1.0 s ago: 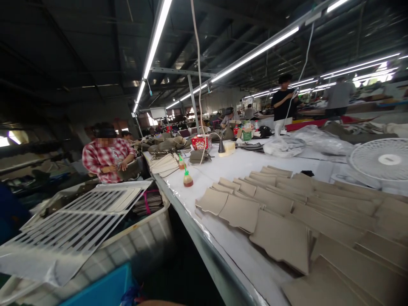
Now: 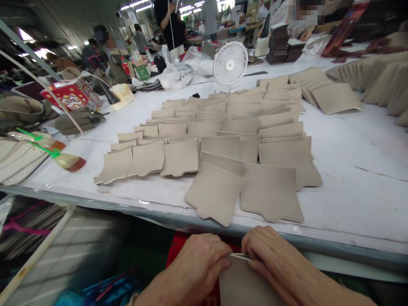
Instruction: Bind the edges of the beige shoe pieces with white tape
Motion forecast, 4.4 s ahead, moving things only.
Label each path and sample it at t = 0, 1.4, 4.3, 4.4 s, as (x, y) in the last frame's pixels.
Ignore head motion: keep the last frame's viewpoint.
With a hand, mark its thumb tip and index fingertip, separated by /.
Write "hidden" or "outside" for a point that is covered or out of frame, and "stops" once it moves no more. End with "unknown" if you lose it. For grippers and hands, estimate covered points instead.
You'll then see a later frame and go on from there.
beige shoe piece: (245, 283) (271, 287) (352, 98) (352, 98)
beige shoe piece: (270, 192) (270, 192) (267, 255) (260, 261)
left hand: (228, 260)/(224, 272) (245, 268)/(249, 270) (263, 240)/(266, 248) (259, 246)/(264, 254)
right hand: (252, 255)/(248, 268) (277, 266)/(290, 280) (288, 252)/(283, 255) (287, 251)/(285, 258)

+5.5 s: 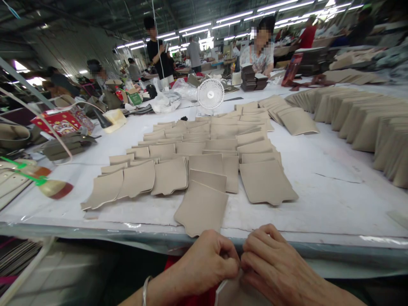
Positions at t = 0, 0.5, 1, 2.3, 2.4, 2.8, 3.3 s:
beige shoe piece: (237, 294) (240, 295) (238, 297) (238, 301) (239, 301) (256, 300) (263, 297)
left hand: (232, 271)/(239, 276) (233, 269)/(237, 276) (229, 258)/(230, 267) (229, 274)/(234, 295) (232, 279)/(239, 295) (242, 283)/(244, 295) (234, 282)/(236, 293)
right hand: (246, 266)/(251, 282) (244, 261)/(252, 279) (246, 273)/(252, 286) (254, 276)/(252, 291) (254, 276)/(250, 291) (259, 293)/(252, 281) (264, 291)/(282, 304)

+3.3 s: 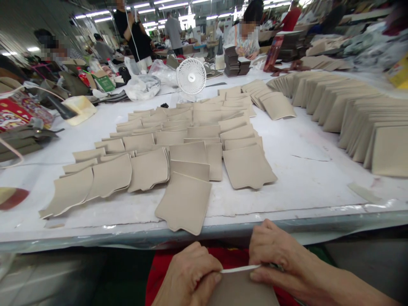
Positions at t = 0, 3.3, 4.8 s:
beige shoe piece: (242, 289) (283, 109) (283, 109)
beige shoe piece: (249, 167) (245, 212) (218, 281)
left hand: (217, 269)/(220, 279) (210, 197)/(217, 193) (211, 258)/(219, 263)
right hand: (246, 273)/(262, 281) (266, 208)/(260, 213) (224, 256)/(226, 266)

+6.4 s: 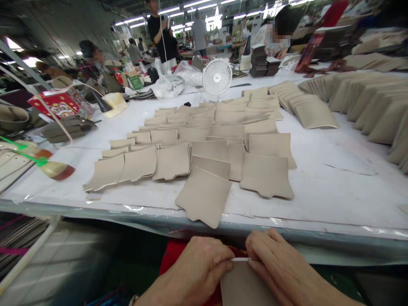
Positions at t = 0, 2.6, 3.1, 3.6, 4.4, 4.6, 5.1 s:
beige shoe piece: (244, 285) (332, 105) (324, 120) stops
beige shoe piece: (266, 175) hidden hidden (278, 198) (246, 257) (240, 262) (241, 263)
right hand: (256, 255)/(255, 274) (383, 102)/(352, 101) (296, 150)/(289, 143) (299, 177)/(304, 188) (263, 241)/(253, 239) (259, 244)/(248, 243) (256, 238)/(248, 246)

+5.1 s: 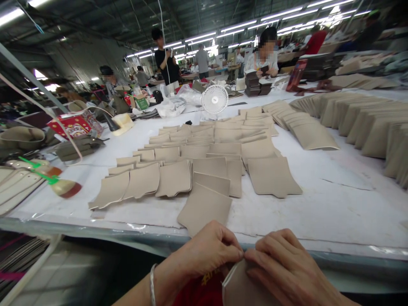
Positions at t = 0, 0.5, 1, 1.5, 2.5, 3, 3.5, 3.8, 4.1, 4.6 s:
beige shoe piece: (244, 287) (254, 296) (261, 302) outside outside (250, 268) outside outside outside outside
left hand: (241, 260)/(241, 266) (239, 266)/(244, 273) (242, 267)/(246, 274) (244, 277)/(251, 285) (244, 259)/(246, 265) (239, 240)/(239, 247) (245, 278)/(236, 297) (229, 296)/(237, 305) (220, 293)/(231, 304) (241, 295)/outside
right hand: (254, 258)/(248, 266) (257, 263)/(256, 279) (262, 265)/(255, 271) (261, 270)/(265, 286) (262, 252)/(260, 264) unknown

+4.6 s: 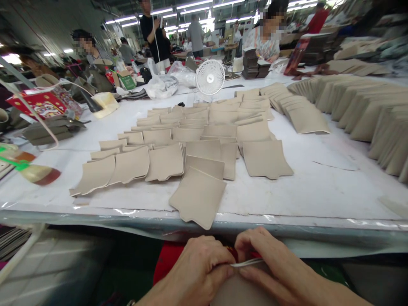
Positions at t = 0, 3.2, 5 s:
beige shoe piece: (239, 288) (316, 121) (316, 121)
beige shoe piece: (266, 158) (264, 211) (237, 264)
left hand: (233, 270)/(235, 283) (240, 192)/(245, 191) (243, 239)/(233, 247)
right hand: (245, 263)/(244, 268) (284, 195)/(274, 196) (269, 276)/(286, 293)

